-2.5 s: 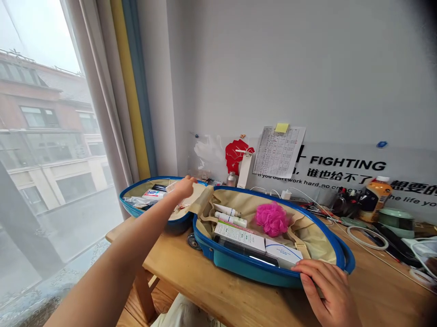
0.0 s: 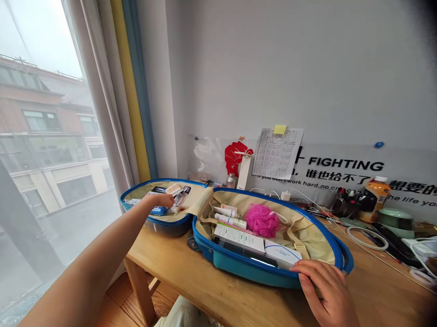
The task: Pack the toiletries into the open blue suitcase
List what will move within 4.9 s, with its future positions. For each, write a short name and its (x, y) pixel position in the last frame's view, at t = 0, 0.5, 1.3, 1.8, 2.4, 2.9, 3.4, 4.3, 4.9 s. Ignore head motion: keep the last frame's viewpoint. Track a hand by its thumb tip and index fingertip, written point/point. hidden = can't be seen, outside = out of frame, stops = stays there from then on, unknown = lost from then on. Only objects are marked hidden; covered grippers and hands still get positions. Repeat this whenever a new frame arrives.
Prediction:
slim white tube: hidden (167, 210) (237, 197) (234, 207) stops
small clear pink bottle: (179, 197) (179, 197) (179, 197) (179, 197) (179, 197) hidden hidden (244, 224) (244, 226)
left hand: (178, 201)/(177, 197) (174, 211)/(174, 205) (233, 207)/(242, 198) (233, 212)/(234, 206) (214, 182)/(211, 175) unknown

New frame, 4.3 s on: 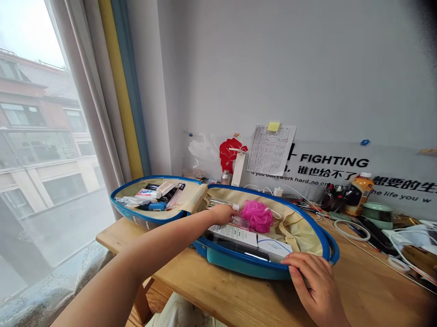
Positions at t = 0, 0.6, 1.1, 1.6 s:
small blue bottle: (157, 206) (157, 206) (158, 203) (170, 190)
left hand: (236, 221)/(236, 216) (219, 182)/(222, 180) (162, 204)/(160, 199) (168, 195)/(170, 188)

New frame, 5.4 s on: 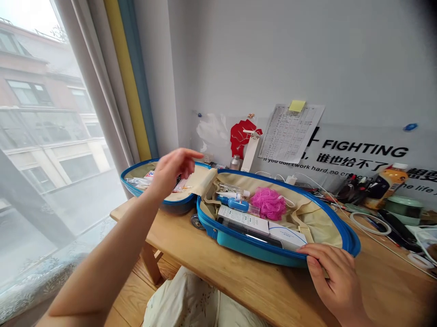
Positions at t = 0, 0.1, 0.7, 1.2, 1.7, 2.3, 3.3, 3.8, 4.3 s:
small thin clear toiletry item: hidden hidden (183, 188) (218, 167) (254, 195) (249, 195) (244, 197) hidden hidden
white toothpaste tube: hidden hidden (156, 175) (156, 175) (156, 175) (156, 175) (156, 175) (159, 174) (215, 143)
left hand: (190, 188)/(194, 183) (189, 185)/(193, 181) (185, 195)/(184, 191) (215, 179)/(213, 175) (253, 203)/(251, 198) (248, 201)/(246, 199) (191, 169)/(188, 162) (169, 178)/(166, 173) (220, 148)/(213, 139)

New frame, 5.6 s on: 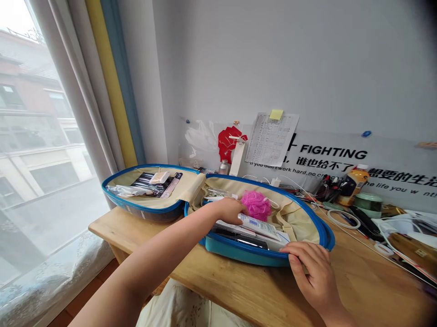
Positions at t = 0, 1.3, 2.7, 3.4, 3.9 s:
box of cotton swabs: (160, 178) (161, 174) (235, 196) stops
left hand: (241, 225)/(247, 217) (174, 167)/(167, 164) (232, 199)/(237, 200) (148, 191)/(143, 186) unknown

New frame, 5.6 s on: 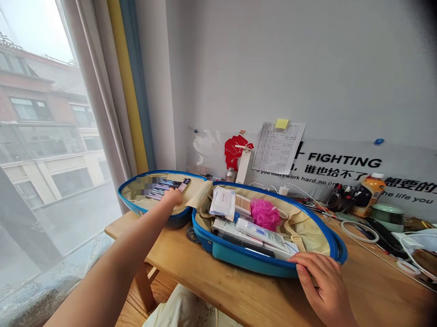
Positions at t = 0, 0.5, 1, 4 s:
blue suitcase: (234, 225) (234, 225) (234, 225) (300, 243)
multipack of toothbrushes: (165, 189) (162, 182) hidden (338, 239)
left hand: (187, 193)/(185, 189) (180, 182)/(176, 179) unknown
right hand: (298, 264)/(289, 260) (297, 266)/(289, 261) (298, 264)/(290, 262) (354, 243)/(354, 239)

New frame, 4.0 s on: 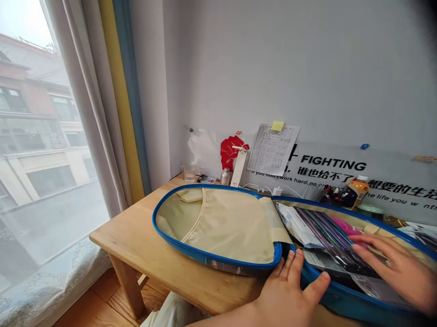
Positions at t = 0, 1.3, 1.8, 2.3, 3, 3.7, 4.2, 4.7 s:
blue suitcase: (300, 247) (287, 239) stops
multipack of toothbrushes: (333, 241) hidden hidden (306, 199) (208, 229) stops
left hand: outside/(327, 276) (176, 239)/(184, 231) (176, 237)/(184, 229) (177, 237)/(184, 229) (177, 237)/(182, 220) (176, 237)/(182, 225) stops

